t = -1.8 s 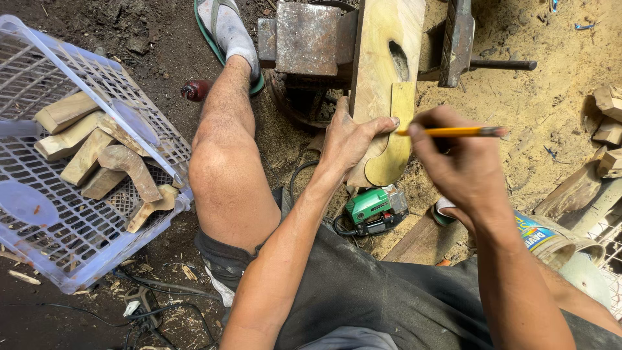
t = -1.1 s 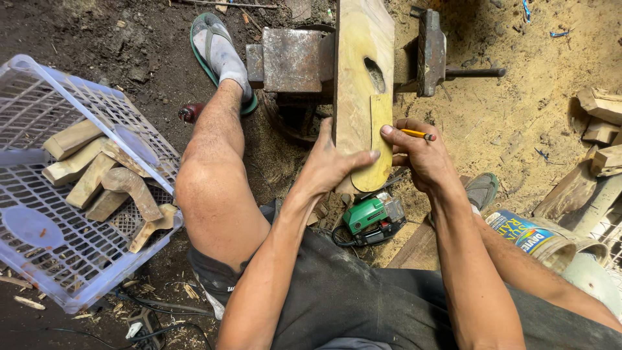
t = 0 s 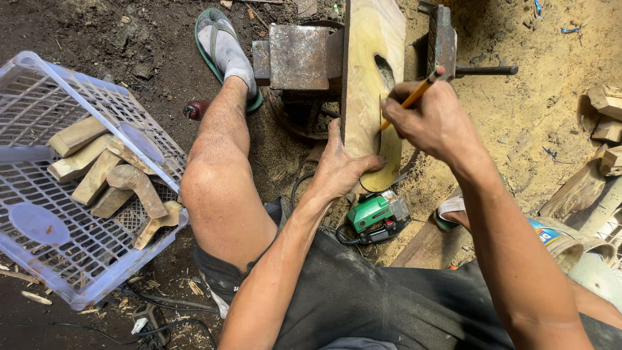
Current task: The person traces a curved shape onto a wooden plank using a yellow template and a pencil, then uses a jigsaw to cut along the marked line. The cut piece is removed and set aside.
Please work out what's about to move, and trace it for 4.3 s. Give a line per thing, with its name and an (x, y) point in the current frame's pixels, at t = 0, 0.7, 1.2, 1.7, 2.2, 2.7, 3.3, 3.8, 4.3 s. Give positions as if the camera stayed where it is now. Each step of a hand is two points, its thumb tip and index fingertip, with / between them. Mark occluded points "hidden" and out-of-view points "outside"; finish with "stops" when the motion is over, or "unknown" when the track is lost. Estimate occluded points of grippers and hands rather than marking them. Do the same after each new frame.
long wooden plank with knot hole: (369, 76) (368, 73) (373, 72) (371, 71) (372, 71) (374, 71) (378, 71) (390, 74) (386, 70)
yellow curved template: (388, 152) (390, 145) (387, 144) (386, 146) (387, 146) (388, 146) (489, 154) (471, 146) (408, 134)
orange-yellow pencil: (413, 97) (429, 52) (460, 63) (452, 76) (443, 139) (413, 186) (521, 212) (503, 216) (425, 191)
left hand: (382, 162)/(350, 120) (383, 160)/(349, 118) (382, 159)/(345, 116) (381, 159)/(350, 118) (382, 160)/(348, 117) (383, 159)/(351, 121) (380, 157)/(344, 120) (381, 141)/(361, 117) (372, 134)/(357, 117)
right hand: (387, 102)/(392, 120) (401, 51)/(398, 64) (426, 59)/(423, 74) (419, 67)/(417, 81) (414, 125)/(421, 130) (383, 180)/(406, 170) (485, 184)/(495, 179) (464, 188)/(474, 181) (392, 185)/(414, 189)

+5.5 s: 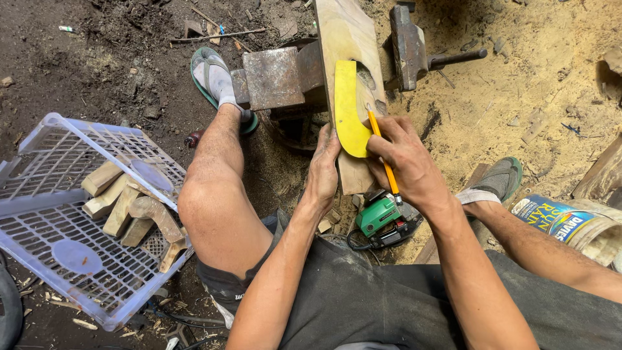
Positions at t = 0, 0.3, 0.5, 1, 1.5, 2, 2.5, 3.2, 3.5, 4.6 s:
long wooden plank with knot hole: (352, 58) (351, 55) (351, 56) (346, 65) (353, 71) (347, 73) (349, 65) (349, 71) (349, 71) (347, 85)
yellow curved template: (347, 112) (348, 111) (347, 111) (359, 110) (355, 122) (388, 76) (345, 110) (348, 114) (346, 115) (312, 119)
orange-yellow pencil: (384, 156) (406, 145) (383, 152) (396, 152) (398, 110) (420, 139) (363, 154) (396, 151) (384, 156) (396, 169)
left hand: (333, 132)/(344, 121) (330, 133)/(336, 122) (333, 131)/(348, 121) (335, 131)/(337, 120) (334, 133)/(344, 120) (334, 132)/(339, 122) (336, 133)/(343, 124) (332, 133)/(341, 124) (330, 132)/(341, 123) (326, 135)/(296, 113)
right hand: (371, 165)/(368, 147) (368, 160)/(375, 129) (359, 164)/(367, 135) (363, 164)/(381, 137) (382, 125)/(380, 102) (406, 110)/(409, 92) (348, 148)/(364, 114) (365, 152)/(369, 129) (353, 159)/(361, 131) (365, 160)/(382, 139)

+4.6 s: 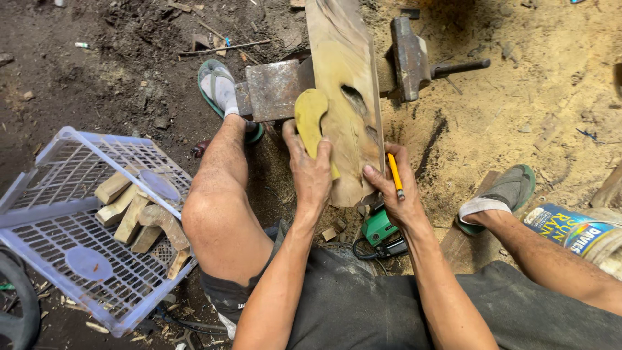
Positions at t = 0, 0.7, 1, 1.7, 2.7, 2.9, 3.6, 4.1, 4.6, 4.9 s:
long wooden plank with knot hole: (345, 92) (343, 95) (359, 96) (341, 97) (322, 104) stops
yellow curved template: (311, 126) (321, 130) (289, 141) (316, 133) (319, 139) (321, 140) stops
orange-yellow pencil: (396, 175) (405, 171) (414, 175) (402, 172) (386, 176) stops
left hand: (324, 142)/(295, 120) (328, 134)/(318, 120) (280, 138)/(286, 129) (313, 136)/(299, 115) (317, 148)/(301, 126) (318, 149)/(305, 128) (322, 148)/(311, 138) stops
right hand: (363, 166)/(381, 146) (385, 154)/(374, 146) (394, 162)/(381, 157) (385, 150)/(379, 153) (370, 153)/(371, 147) stops

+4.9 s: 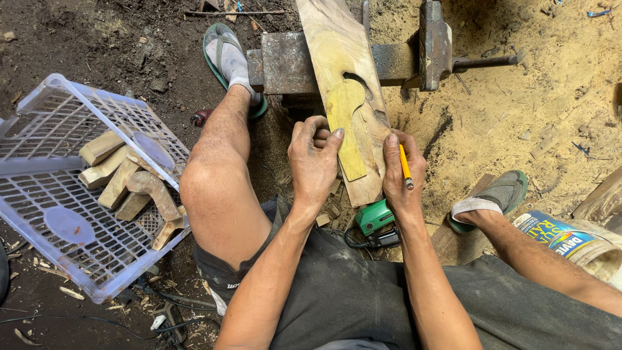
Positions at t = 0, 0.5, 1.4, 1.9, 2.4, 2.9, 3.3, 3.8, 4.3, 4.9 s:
orange-yellow pencil: (405, 165) (405, 165) (417, 169) (395, 169) (397, 166) (401, 164) (404, 162) (401, 169) (406, 146) (410, 176)
left hand: (341, 132)/(333, 123) (342, 133)/(334, 124) (337, 128)/(329, 112) (341, 129)/(328, 113) (343, 133)/(326, 112) (340, 134)/(329, 114) (341, 131)/(331, 119) (345, 130)/(323, 114) stops
right hand: (392, 137)/(388, 134) (391, 137)/(387, 135) (407, 144)/(381, 143) (361, 162)/(389, 139) (360, 162)/(384, 144) (362, 162)/(383, 143) (362, 163)/(383, 145) (372, 156)/(390, 136) (384, 121)/(382, 119) (381, 157)/(379, 156)

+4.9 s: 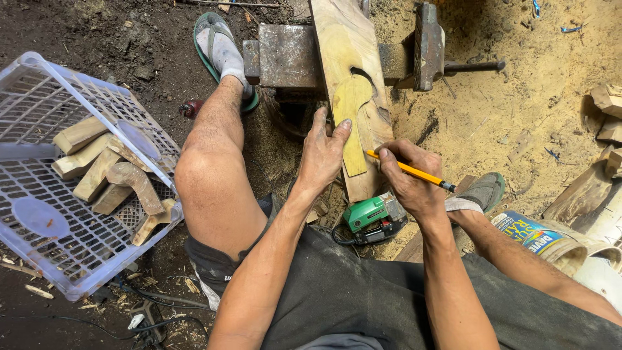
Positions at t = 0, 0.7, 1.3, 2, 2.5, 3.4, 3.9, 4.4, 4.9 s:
long wooden plank with knot hole: (350, 74) (349, 74) (351, 73) (349, 74) (350, 71) (343, 61) (341, 68) (344, 67) (348, 70)
orange-yellow pencil: (410, 170) (423, 191) (379, 203) (414, 196) (408, 129) (371, 63) (363, 37) (384, 32) (389, 48)
right hand: (383, 150)/(380, 149) (391, 172)/(388, 175) (352, 179)/(356, 178) (386, 171)/(385, 170) (378, 113)/(376, 113) (343, 75)/(350, 84) (338, 52)/(350, 60) (356, 45)/(359, 53) (368, 56)/(374, 69)

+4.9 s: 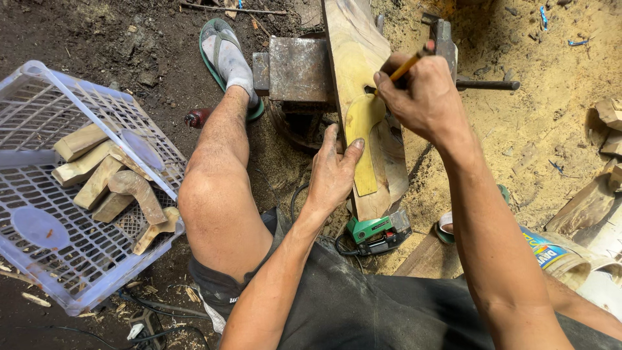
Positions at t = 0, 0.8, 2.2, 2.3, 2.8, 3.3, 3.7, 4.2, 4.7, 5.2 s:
long wooden plank with knot hole: (360, 87) (365, 91) (361, 88) (359, 86) (373, 68) (368, 96) (374, 114) (316, 205) (306, 251) (298, 266)
yellow curved template: (363, 138) (363, 139) (347, 139) (346, 141) (352, 153) (357, 152) (322, 184) (222, 259) (245, 260) (253, 242)
orange-yellow pencil: (403, 69) (431, 84) (437, 94) (419, 89) (372, 92) (415, 175) (406, 207) (384, 298) (352, 318) (349, 282)
left hand: (360, 142)/(341, 124) (360, 141)/(339, 124) (345, 147)/(332, 123) (347, 146)/(337, 122) (352, 148)/(342, 123) (356, 152)/(338, 131) (314, 182)/(310, 170) (215, 268)/(213, 248) (246, 265)/(241, 279) (261, 256)/(258, 258)
right hand: (382, 77)/(386, 88) (396, 92)/(399, 99) (403, 83)/(398, 85) (382, 82)/(380, 86) (344, 99)/(354, 107) (393, 156)/(386, 162) (383, 206)/(398, 171) (357, 306)/(351, 254) (325, 324)/(327, 291) (317, 296)/(334, 244)

